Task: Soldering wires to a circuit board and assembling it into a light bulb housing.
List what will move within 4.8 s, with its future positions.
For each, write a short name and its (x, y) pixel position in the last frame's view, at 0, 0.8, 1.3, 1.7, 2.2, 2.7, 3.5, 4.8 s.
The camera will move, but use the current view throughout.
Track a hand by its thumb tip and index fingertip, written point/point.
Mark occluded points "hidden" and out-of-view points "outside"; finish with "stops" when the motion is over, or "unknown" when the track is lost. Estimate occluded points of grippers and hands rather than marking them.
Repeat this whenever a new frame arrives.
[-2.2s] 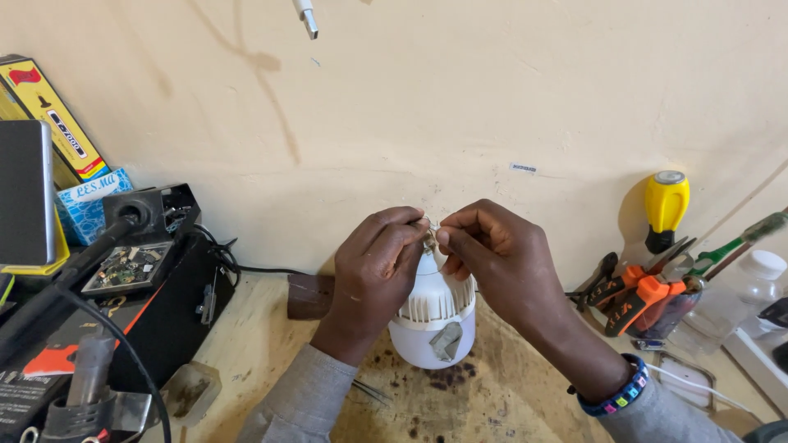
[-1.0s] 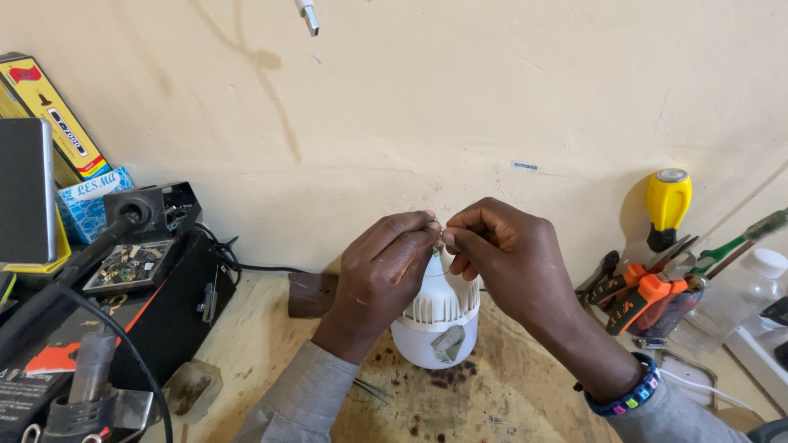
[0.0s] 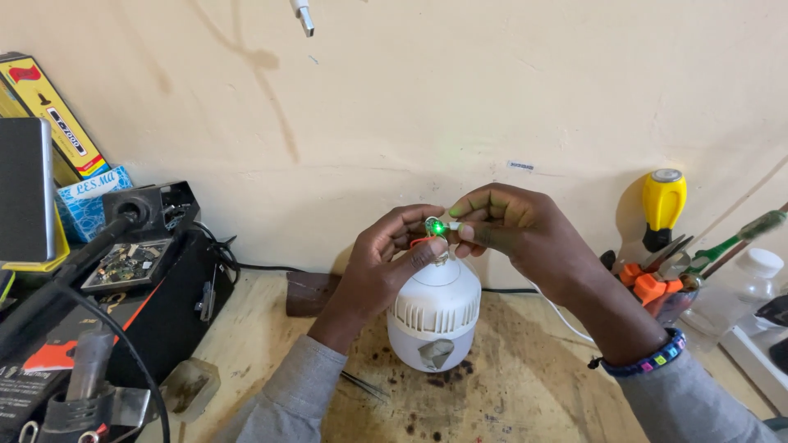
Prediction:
white LED light bulb: (433, 313) (429, 307) (428, 308) (426, 310) (433, 305) (439, 324) (436, 339) (453, 347)
small green circuit board with wires: (436, 228) (430, 223) (428, 227) (432, 227) (452, 224) (452, 236) (444, 265) (443, 270)
white USB charging cable: (566, 324) (537, 314) (540, 313) (541, 309) (542, 313) (534, 323) (533, 327) (538, 329)
left hand: (443, 247)/(440, 204) (431, 236)/(430, 208) (429, 241)/(428, 204) (428, 245)/(436, 211) (442, 303)/(441, 225) (438, 281)/(448, 263) (438, 276)/(455, 292) (439, 272)/(448, 270)
right hand: (464, 232)/(449, 214) (495, 225)/(491, 230) (482, 254)/(477, 259) (487, 248)/(482, 250) (497, 247)/(491, 249) (503, 261)/(498, 267) (498, 279)/(497, 284) (484, 277)/(478, 282)

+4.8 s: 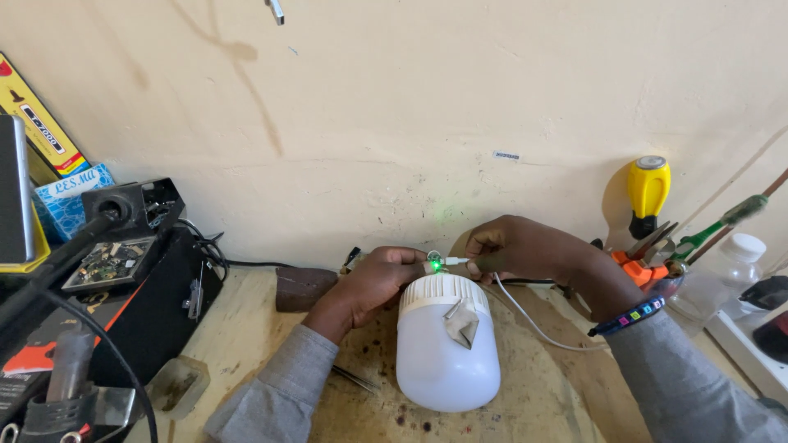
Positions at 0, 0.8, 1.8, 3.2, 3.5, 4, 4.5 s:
white LED light bulb: (446, 340) (451, 343) (432, 349) (431, 345) (425, 329) (432, 323) (436, 332)
small green circuit board with wires: (435, 263) (443, 255) (437, 253) (426, 252) (416, 238) (419, 238) (424, 245)
left hand: (431, 265)/(440, 262) (437, 261)/(443, 247) (433, 259)/(439, 244) (436, 260)/(437, 244) (424, 251)/(426, 231) (435, 253)/(435, 218) (437, 274)/(438, 228)
right hand: (476, 269)/(470, 274) (482, 257)/(473, 264) (469, 258)/(456, 263) (463, 259)/(455, 259) (506, 254)/(498, 256) (450, 250)/(430, 216) (458, 272)/(452, 265)

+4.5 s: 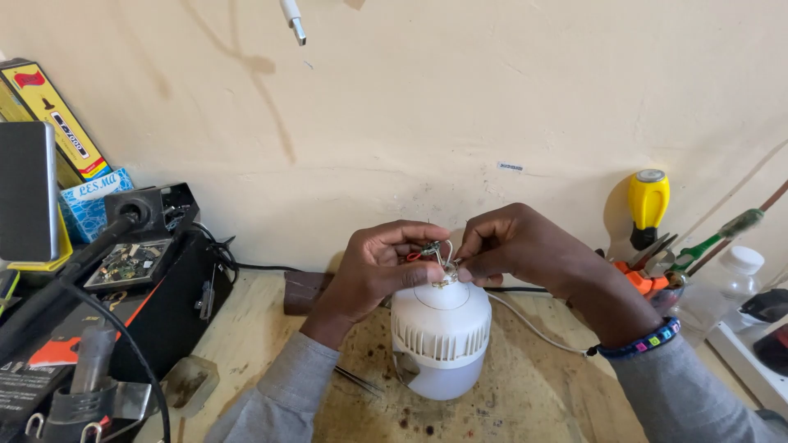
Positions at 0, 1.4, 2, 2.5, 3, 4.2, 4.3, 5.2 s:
white LED light bulb: (441, 333) (421, 311) stops
small green circuit board with wires: (430, 250) (464, 238) (448, 254) (450, 248) (453, 247) (445, 254) (448, 254) (433, 248)
left hand: (442, 277)/(443, 234) (427, 274)/(442, 248) (420, 265)/(436, 254) (423, 261)/(428, 243) (429, 265)/(433, 257) (424, 254)/(432, 248) (425, 253)/(432, 248) (420, 265)/(423, 252)
right hand: (463, 276)/(456, 270) (466, 233)/(445, 223) (454, 272)/(437, 250) (458, 267)/(436, 245) (445, 269)/(436, 246) (450, 270)/(427, 251) (453, 268)/(430, 248) (445, 255)/(432, 239)

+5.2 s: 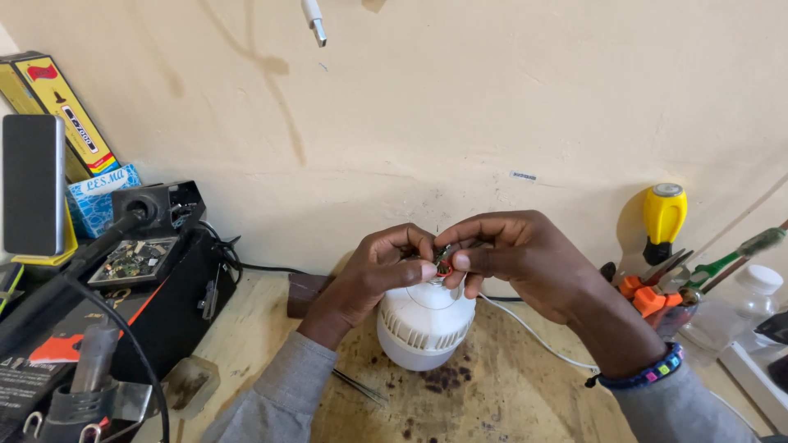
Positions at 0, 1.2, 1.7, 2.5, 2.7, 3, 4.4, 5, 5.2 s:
left hand: (431, 274)/(433, 261) (426, 268)/(434, 258) (432, 273)/(438, 261) (443, 287)/(426, 248) (441, 288)/(422, 251) (440, 289)/(423, 248) (435, 257)/(431, 260) (439, 251)/(442, 251) (441, 249)/(442, 249)
right hand: (456, 264)/(443, 248) (431, 271)/(434, 250) (448, 271)/(445, 257) (458, 261)/(450, 250) (450, 266)/(444, 251) (445, 271)/(444, 252) (451, 274)/(446, 255) (446, 276)/(444, 257) (444, 274)/(442, 255)

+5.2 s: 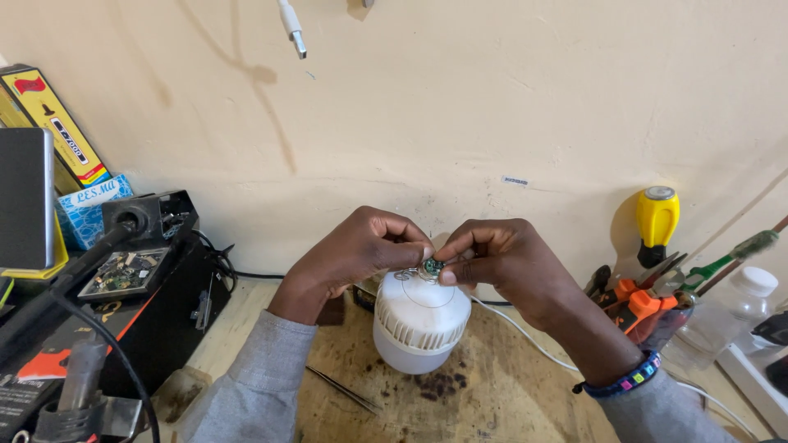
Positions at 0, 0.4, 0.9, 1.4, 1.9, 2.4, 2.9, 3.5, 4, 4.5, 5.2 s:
white LED light bulb: (421, 320) (420, 319) (422, 319) (425, 318) (422, 319) (421, 320) (422, 326) (426, 323) (436, 326) stops
small green circuit board with wires: (432, 266) (430, 264) (430, 265) (437, 264) (435, 257) (426, 260) (430, 264) (436, 258) (450, 258) (454, 262) (461, 266)
left hand: (434, 255)/(435, 254) (435, 253)/(436, 251) (436, 254)/(439, 249) (437, 253)/(446, 246) (426, 255)/(436, 240) (427, 294)/(431, 252) (432, 299)/(432, 259) (442, 288)/(440, 251) (457, 285)/(448, 241) (459, 288)/(450, 252) (461, 292)/(453, 255)
right hand: (438, 279)/(436, 261) (439, 274)/(438, 259) (443, 270)/(437, 263) (448, 270)/(442, 266) (451, 264)/(444, 251) (441, 266)/(434, 256) (440, 263)/(440, 263) (446, 256)/(444, 254) (458, 256)/(450, 251) (461, 257)/(454, 252) (474, 260)/(459, 258)

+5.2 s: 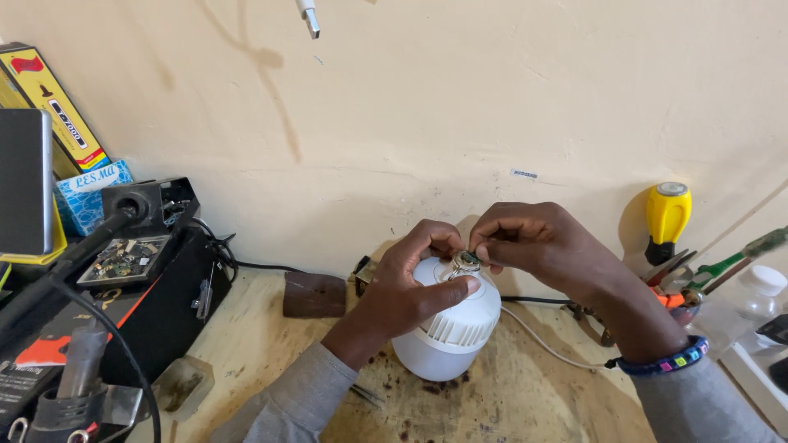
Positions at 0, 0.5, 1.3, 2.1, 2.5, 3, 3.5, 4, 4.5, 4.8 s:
left hand: (469, 284)/(461, 246) (468, 283)/(458, 248) (464, 283)/(446, 243) (464, 283)/(445, 244) (465, 280)/(446, 244) (464, 282)/(449, 245) (465, 283)/(458, 243) (467, 284)/(466, 249) (463, 281)/(460, 251) (464, 281)/(459, 251)
right hand: (482, 252)/(467, 250) (477, 249)/(458, 245) (471, 249)/(458, 249) (470, 252)/(462, 254) (467, 249)/(460, 251) (476, 244)/(464, 250) (465, 256)/(467, 245) stops

